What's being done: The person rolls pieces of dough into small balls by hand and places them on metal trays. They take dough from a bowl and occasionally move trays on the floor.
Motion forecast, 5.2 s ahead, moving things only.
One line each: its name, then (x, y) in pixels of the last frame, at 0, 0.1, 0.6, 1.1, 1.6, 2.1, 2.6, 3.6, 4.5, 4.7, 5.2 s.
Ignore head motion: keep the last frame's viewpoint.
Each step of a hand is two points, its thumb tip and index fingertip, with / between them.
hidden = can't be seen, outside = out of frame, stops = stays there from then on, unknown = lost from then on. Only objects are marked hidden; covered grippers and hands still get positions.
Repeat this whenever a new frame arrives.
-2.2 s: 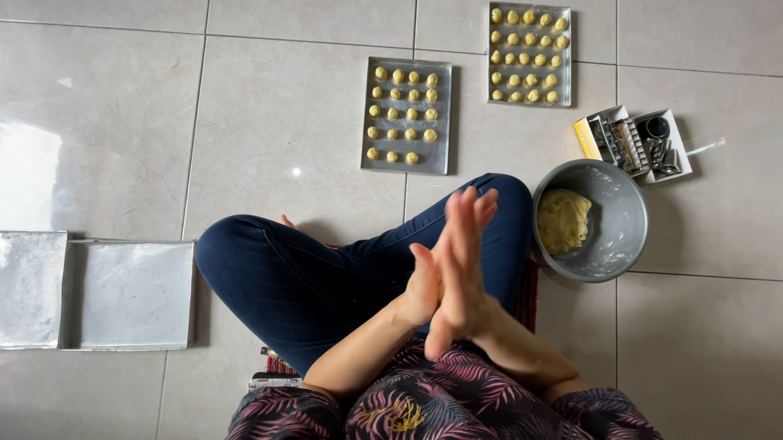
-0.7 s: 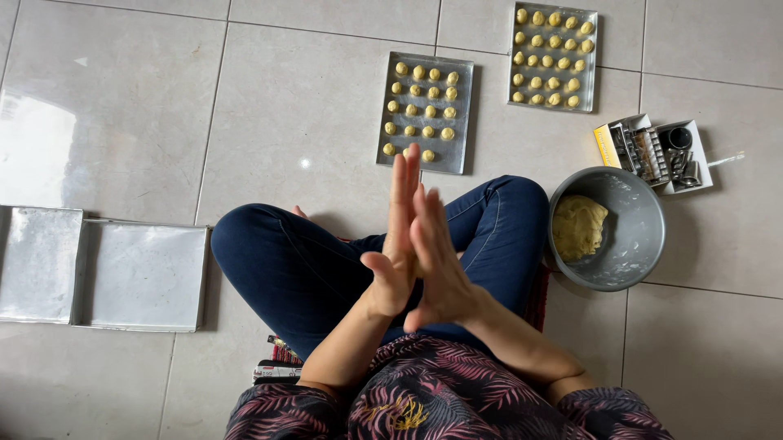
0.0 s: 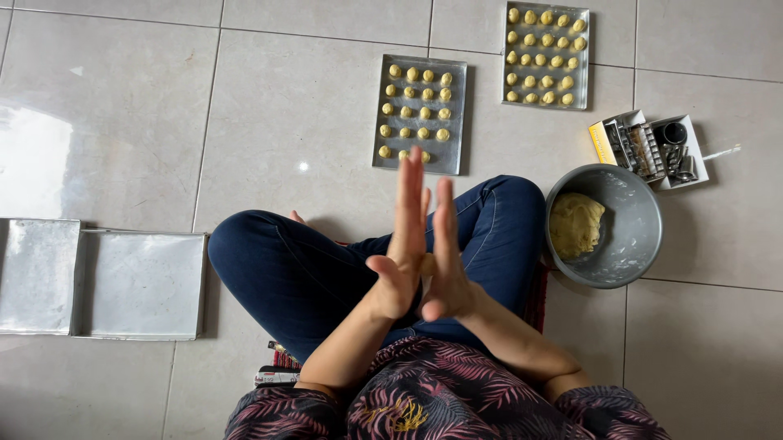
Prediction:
small yellow dough ball: (427, 264) (448, 265) (444, 261) (440, 257) (432, 274) (437, 270) (444, 266) (434, 260) (443, 259) (445, 259) (426, 268)
left hand: (369, 274)/(410, 160) (389, 277)/(437, 178) (367, 253)/(404, 154) (393, 274)/(426, 168) (429, 239)/(458, 186) (375, 263)/(423, 158) (397, 289)/(438, 168) (393, 267)/(425, 160) (396, 265)/(425, 160) (408, 272)/(434, 164) (397, 272)/(425, 162)
right hand: (430, 327)/(452, 204) (444, 319)/(480, 187) (425, 327)/(436, 203) (431, 294)/(461, 182) (425, 362)/(439, 264) (409, 380)/(416, 273) (421, 311)/(436, 210) (428, 311)/(449, 200) (435, 336)/(445, 213) (440, 307)/(463, 196) (430, 339)/(442, 218)

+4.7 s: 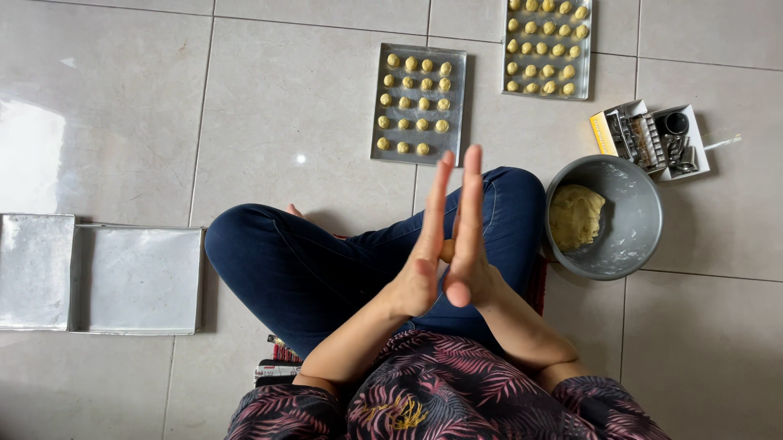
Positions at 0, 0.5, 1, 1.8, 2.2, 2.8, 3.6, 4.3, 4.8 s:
small yellow dough ball: (447, 251) (428, 260) hidden hidden (453, 258) (433, 237) (414, 218) (444, 142) (442, 146)
left hand: (410, 265)/(435, 154) (398, 264)/(426, 151) (410, 218)/(456, 188) (430, 331)/(430, 173) (423, 295)/(439, 167) (396, 250)/(424, 144) (359, 168)/(428, 130) (330, 169)/(367, 148) (334, 168)/(367, 149)
right hand: (442, 299)/(465, 186) (431, 332)/(443, 209) (408, 401)/(392, 303) (452, 356)/(499, 234) (455, 317)/(490, 176) (418, 311)/(429, 190) (417, 256)/(418, 219) (444, 145)/(443, 143) (439, 158)/(439, 147)

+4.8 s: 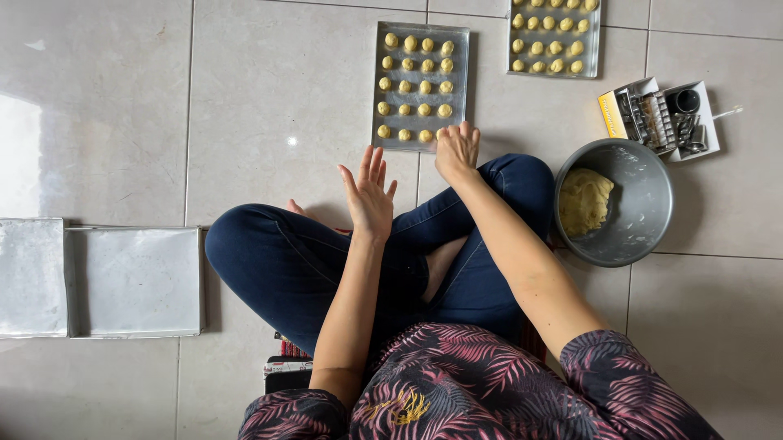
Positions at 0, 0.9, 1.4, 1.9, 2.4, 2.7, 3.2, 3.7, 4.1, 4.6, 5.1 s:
small yellow dough ball: (445, 133) (443, 142) (459, 109) (496, 48) (536, 46) (554, 40) (509, 7) stops
metal tray of dough balls in four columns: (421, 87) (421, 87) (443, 58) (472, 1) (508, 1) (528, 0) outside stops
metal tray of dough balls in five columns: (554, 29) (554, 29) (554, 29) (554, 29) (613, 2) outside outside stops
larger empty metal tray: (132, 282) (132, 282) (132, 282) (132, 282) (132, 282) (132, 282) (132, 282) (132, 282) (132, 282) (158, 229) (161, 225)
smaller empty metal tray: (31, 277) (31, 277) (31, 277) (31, 277) (31, 277) (31, 277) (31, 277) (31, 277) (31, 277) (31, 277) (21, 231)
left hand: (336, 167)/(370, 143) (396, 151)/(392, 160) (411, 121)/(407, 127) (444, 67)/(440, 73) (485, 63)/(480, 71) (513, 53)/(507, 63) (467, 141)/(470, 137) (243, 218)/(251, 211) (175, 274)/(169, 281) (128, 281)/(111, 294) (90, 253)/(73, 258)
right hand: (443, 147)/(442, 135) (458, 138)/(455, 122) (525, 100)/(523, 96) (533, 111)/(531, 99) (536, 112)/(535, 99) (533, 111)/(532, 99) (656, 148)/(661, 135) (314, 162)/(301, 156) (181, 251)/(168, 243) (213, 272)/(216, 263) (208, 245)/(206, 236)

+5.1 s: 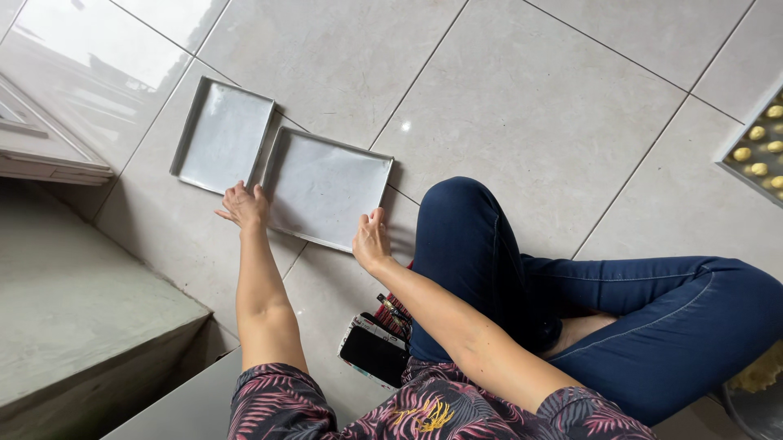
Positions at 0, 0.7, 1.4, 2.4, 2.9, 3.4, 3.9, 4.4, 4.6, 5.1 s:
larger empty metal tray: (327, 191) (312, 176) (542, 63) (592, 153) (636, 139) (640, 162) (626, 163) (642, 160) stops
smaller empty metal tray: (223, 136) (227, 119) hidden (511, 79) (508, 89) (538, 111) (534, 110) (542, 105) stops
left hand: (258, 182)/(243, 178) (235, 178)/(234, 173) unknown
right hand: (361, 236)/(364, 227) (370, 223)/(375, 209) (608, 112)/(622, 102) (647, 203)/(653, 200) (627, 203)/(625, 208) (572, 198)/(571, 206) (564, 200)/(561, 207) (598, 206)/(586, 209) (684, 247)/(684, 240) (770, 332)/outside

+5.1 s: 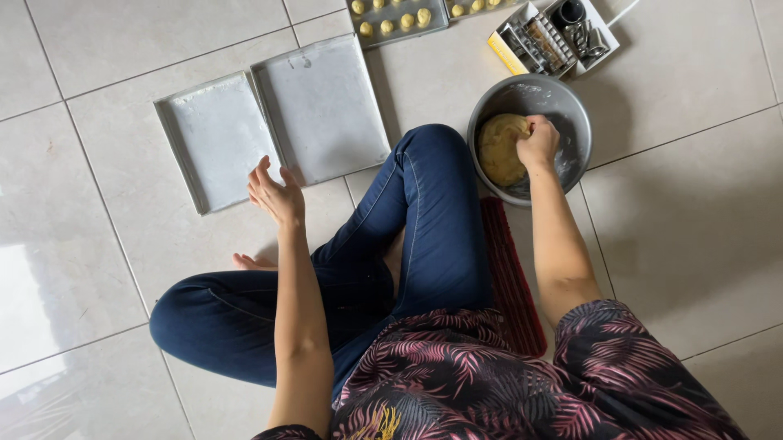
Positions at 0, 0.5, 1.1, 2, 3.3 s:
left hand: (282, 171)/(268, 157) (466, 145)/(470, 122) (500, 154)/(500, 133) (503, 154)/(496, 132) (336, 218)/(348, 196)
right hand: (520, 131)/(528, 116) (511, 137)/(519, 133) (525, 140)/(525, 134) (525, 152)/(531, 150) (352, 265)/(346, 274)

